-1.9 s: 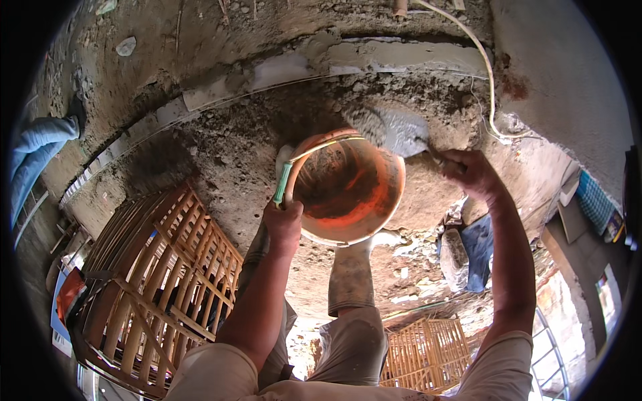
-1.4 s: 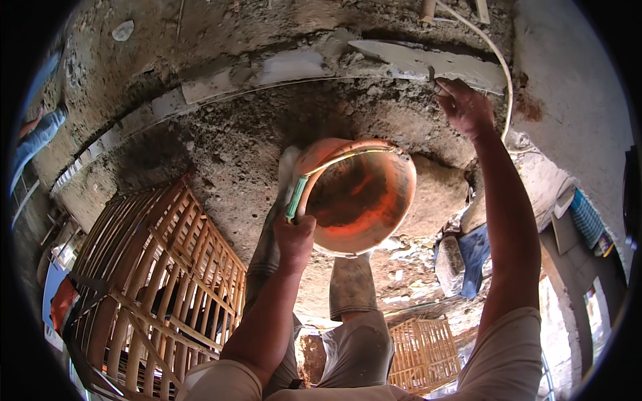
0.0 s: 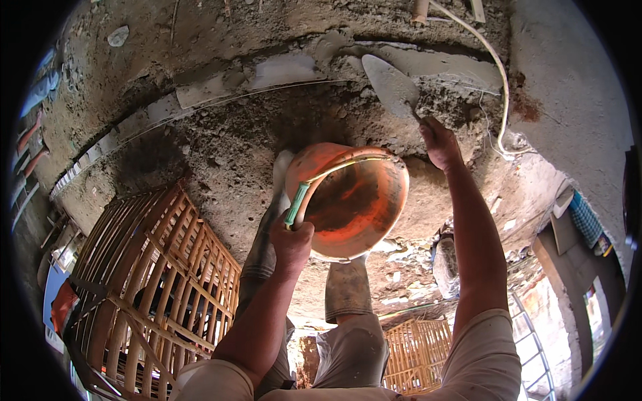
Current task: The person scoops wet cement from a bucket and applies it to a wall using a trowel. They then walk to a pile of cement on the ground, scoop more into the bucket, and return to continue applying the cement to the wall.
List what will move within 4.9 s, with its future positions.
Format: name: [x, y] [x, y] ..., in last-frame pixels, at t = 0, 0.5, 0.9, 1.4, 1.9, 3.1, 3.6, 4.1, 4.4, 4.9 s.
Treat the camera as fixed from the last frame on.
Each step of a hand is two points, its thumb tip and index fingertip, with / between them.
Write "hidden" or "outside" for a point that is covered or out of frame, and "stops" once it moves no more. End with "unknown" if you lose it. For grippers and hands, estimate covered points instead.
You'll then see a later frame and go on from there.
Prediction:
pointed metal trowel: [398, 95] [395, 87] [401, 85] [363, 86] [370, 90] [358, 181] [350, 184] [354, 198] [332, 211] [347, 209]
left hand: [304, 225]/[299, 228] [308, 225]/[302, 229] [306, 224]/[303, 226] [307, 224]/[303, 222] [305, 224]/[302, 222] [302, 209]/[297, 211] [296, 213]/[291, 213] [298, 215]/[296, 212] [299, 217]/[299, 214] [288, 212]/[285, 201]
right hand: [421, 127]/[421, 123] [422, 117]/[422, 114] [418, 117]/[419, 114] [393, 116]/[395, 111] [395, 123]/[397, 122] [377, 212]/[374, 198] [374, 224]/[371, 211] [370, 225]/[369, 223] [352, 232]/[350, 224] [378, 245]/[372, 227]

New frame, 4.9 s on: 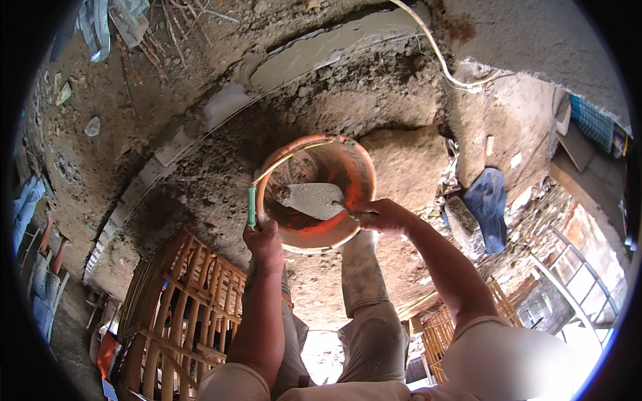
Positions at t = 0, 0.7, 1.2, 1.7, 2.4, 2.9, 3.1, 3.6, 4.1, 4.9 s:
pointed metal trowel: [323, 203] [392, 60] [378, 79] [350, 79] [322, 89] [373, 54] [317, 81] [420, 52] [373, 172] [322, 190]
left hand: [270, 223]/[265, 214] [272, 223]/[266, 214] [274, 224]/[268, 218] [273, 224]/[268, 219] [273, 223]/[268, 219] [271, 226]/[267, 222] [273, 227]/[268, 216] [275, 223]/[270, 220] [273, 222]/[268, 216] [286, 223]/[284, 214]
right hand: [364, 227]/[355, 211] [411, 104]/[413, 87] [390, 119]/[396, 112] [367, 119]/[369, 113] [348, 121]/[351, 117] [384, 91]/[388, 88] [347, 110]/[350, 102] [423, 81]/[423, 83] [403, 218]/[403, 202] [341, 212]/[344, 210]

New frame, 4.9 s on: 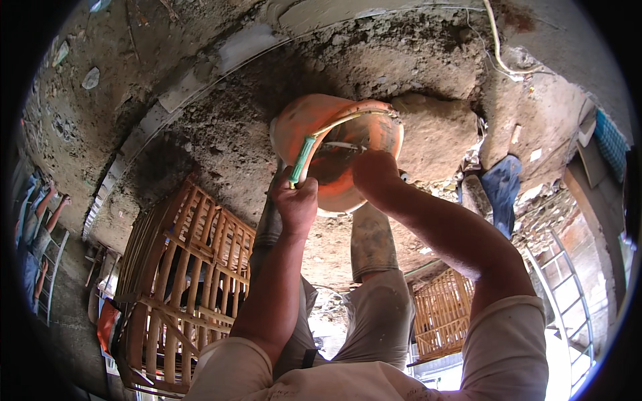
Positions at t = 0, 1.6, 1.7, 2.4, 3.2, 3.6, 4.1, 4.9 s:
pointed metal trowel: [346, 147] [463, 57] [463, 48] [449, 21] [451, 21] [372, 29] [451, 119] hidden
left hand: [306, 180]/[306, 171] [297, 181]/[296, 173] [297, 180]/[296, 171] [299, 180]/[297, 172] [299, 179]/[297, 174] [299, 179]/[298, 173] [292, 177]/[286, 180] unknown
right hand: [364, 173]/[368, 171] [472, 117]/[476, 102] [471, 108]/[476, 91] [451, 58]/[451, 55] [448, 53]/[447, 52] [398, 71]/[399, 58] [450, 180]/[460, 162] outside/[549, 382]

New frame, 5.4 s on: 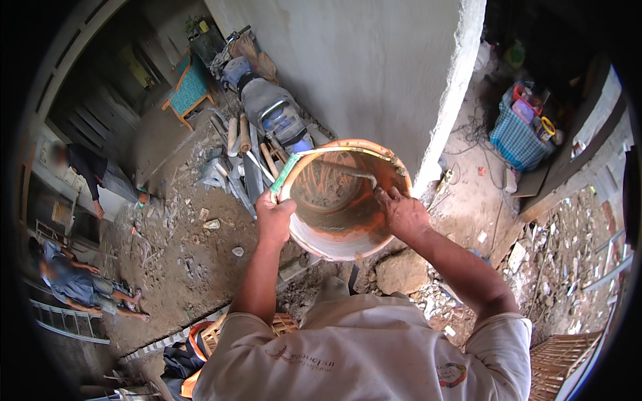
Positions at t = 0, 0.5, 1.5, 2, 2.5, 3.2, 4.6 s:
orange bucket with green grip: [344, 199] [337, 185] [333, 207] [343, 207] [336, 210] [345, 211] [358, 217]
pointed metal trowel: [359, 175] [364, 159] [340, 210] [355, 186] [358, 210] [353, 213] [349, 239]
left hand: [291, 200]/[292, 186] [283, 194]/[281, 175] [276, 210]/[275, 194] [299, 212]/[298, 203] [304, 217]/[303, 210] [320, 225]/[318, 224] [309, 237]/[306, 236]
right hand: [390, 213]/[382, 195] [377, 190]/[378, 175] [382, 226]/[372, 210] [391, 219]/[378, 201] [398, 221]/[384, 205] [382, 232]/[380, 216] [383, 270]/[379, 257]

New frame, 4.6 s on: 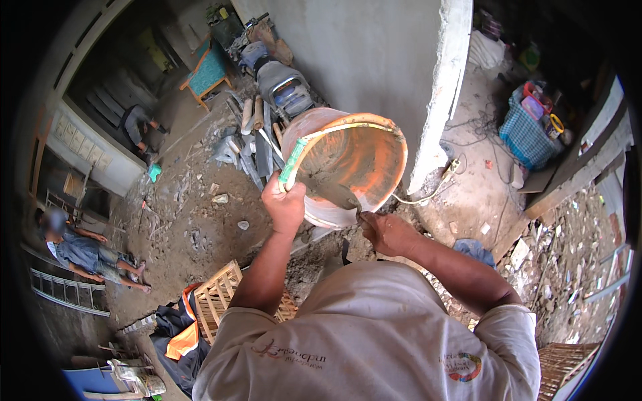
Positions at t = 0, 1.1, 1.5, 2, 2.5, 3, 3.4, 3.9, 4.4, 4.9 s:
orange bucket with green grip: [344, 167] [348, 142] [366, 166] [346, 248] [372, 275] [373, 267] [372, 266] [364, 274] [368, 280] [369, 279]
pointed metal trowel: [338, 195] [354, 144] [345, 184] [360, 234] [362, 225] [356, 219] [356, 218] [375, 213] [368, 222] [375, 213]
left hand: [298, 183]/[294, 182] [313, 146]/[314, 141] [324, 166]/[325, 160] [326, 256]/[324, 253] [355, 285]/[354, 285] [359, 281]/[359, 281] [363, 281]/[364, 281] [359, 284]/[356, 283] stops
right hand: [369, 227]/[367, 217] [375, 163]/[376, 165] [368, 201]/[362, 199] [363, 257]/[365, 253] [352, 237]/[354, 237] [343, 224]/[349, 225] [340, 224]/[347, 224] [373, 228]/[378, 228] [372, 233]/[375, 234] [376, 225]/[379, 227]

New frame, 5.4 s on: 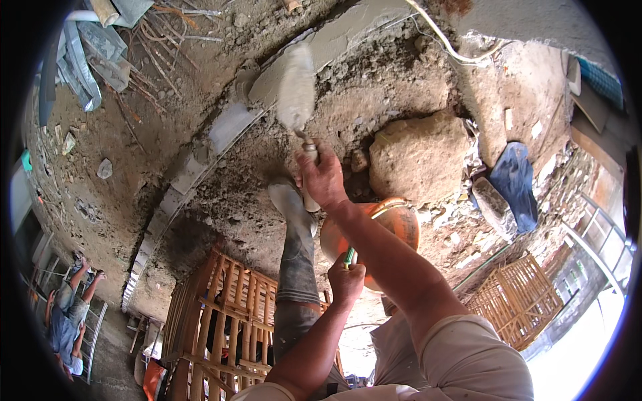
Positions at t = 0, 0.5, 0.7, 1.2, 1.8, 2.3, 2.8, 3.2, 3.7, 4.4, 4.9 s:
orange bucket with green grip: [375, 236] [355, 236] [374, 236] [359, 244] [363, 243] [367, 240] [359, 245] [341, 257] outside hidden outside
pointed metal trowel: [298, 102] [320, 78] [271, 113] [356, 77] [320, 83] [381, 38] [249, 166] [438, 129] [508, 236] hidden hidden
left hand: [360, 262]/[358, 263] [360, 263]/[357, 257] [353, 272]/[361, 259] [355, 267]/[354, 265] [357, 268]/[354, 268] [359, 265]/[357, 265] [363, 257]/[362, 251] [339, 276]/[337, 267] outside unknown
right hand: [306, 147]/[306, 145] [316, 101]/[308, 102] [267, 142]/[260, 145] [353, 117]/[362, 110] [343, 118]/[348, 111] [390, 74]/[393, 70] [295, 185]/[291, 170] [467, 205]/[467, 184] [523, 268]/[530, 252] [464, 309]/[467, 296] [411, 328]/[407, 311]

